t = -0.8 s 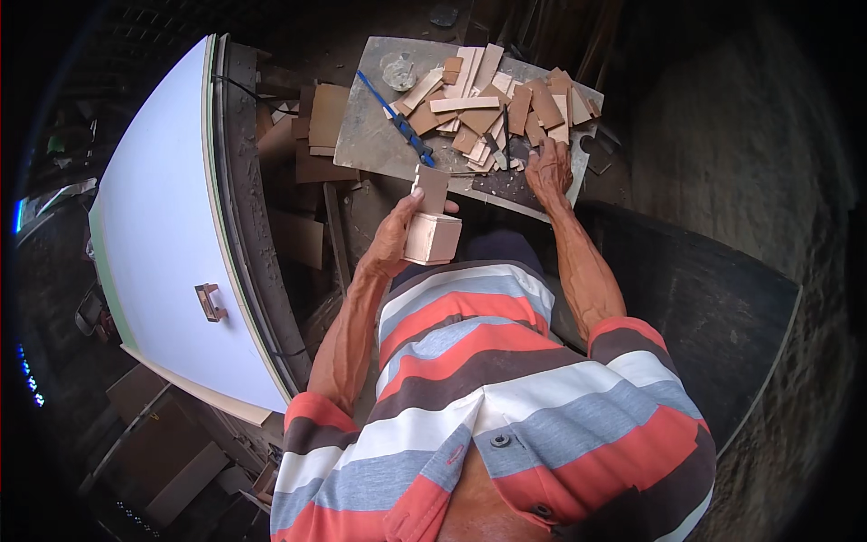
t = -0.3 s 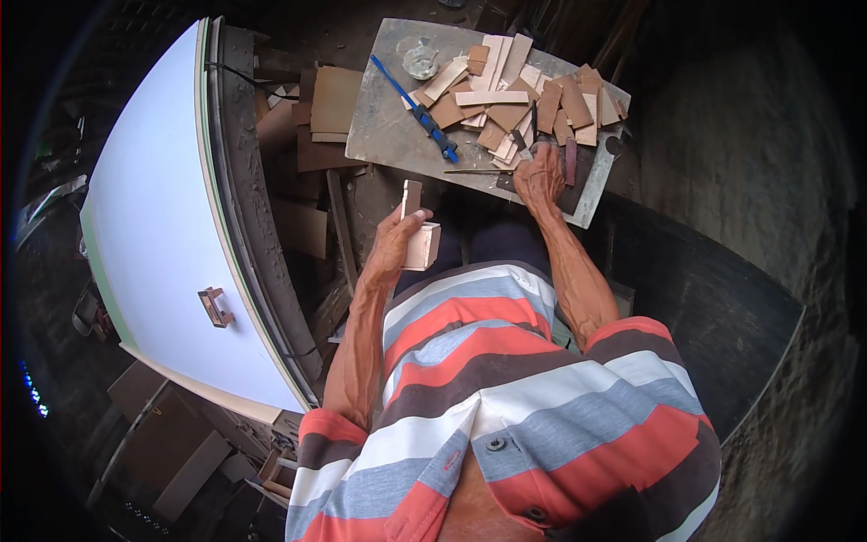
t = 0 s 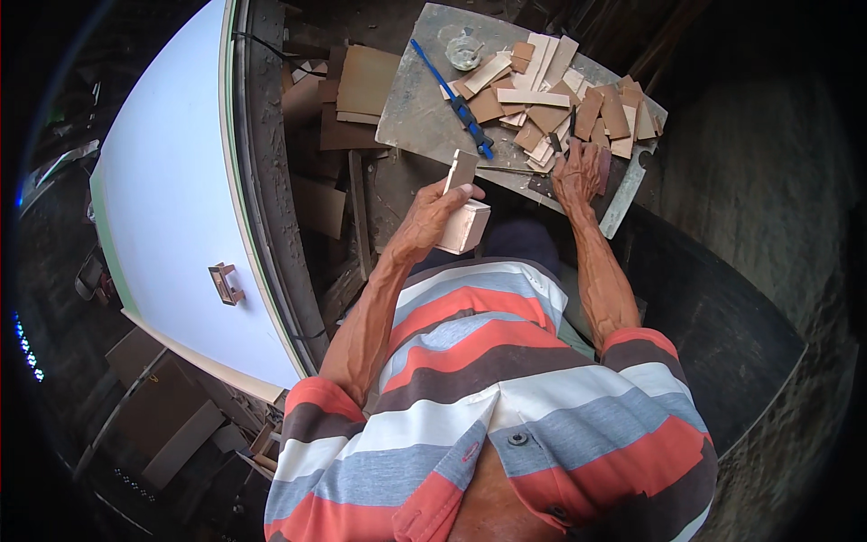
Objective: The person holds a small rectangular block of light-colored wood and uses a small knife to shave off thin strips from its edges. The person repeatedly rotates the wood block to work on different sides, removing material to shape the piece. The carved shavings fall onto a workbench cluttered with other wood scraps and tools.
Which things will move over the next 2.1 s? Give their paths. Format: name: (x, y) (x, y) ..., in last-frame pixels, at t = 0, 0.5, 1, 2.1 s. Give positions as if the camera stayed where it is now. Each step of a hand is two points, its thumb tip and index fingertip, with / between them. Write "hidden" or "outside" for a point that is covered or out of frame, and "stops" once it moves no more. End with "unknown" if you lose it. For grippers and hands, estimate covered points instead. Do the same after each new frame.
small light-colored wood block piece: (462, 207) (472, 186) (514, 181) (535, 205)
small carving knife: hidden hidden (576, 198) (579, 180)
left hand: (467, 189)/(478, 197) (483, 164)/(488, 169) (525, 162)/(531, 137) (555, 179)/(553, 168)
right hand: (562, 159)/(571, 151) (570, 157)/(580, 155) (561, 187)/(567, 183) (592, 192)/(584, 196)

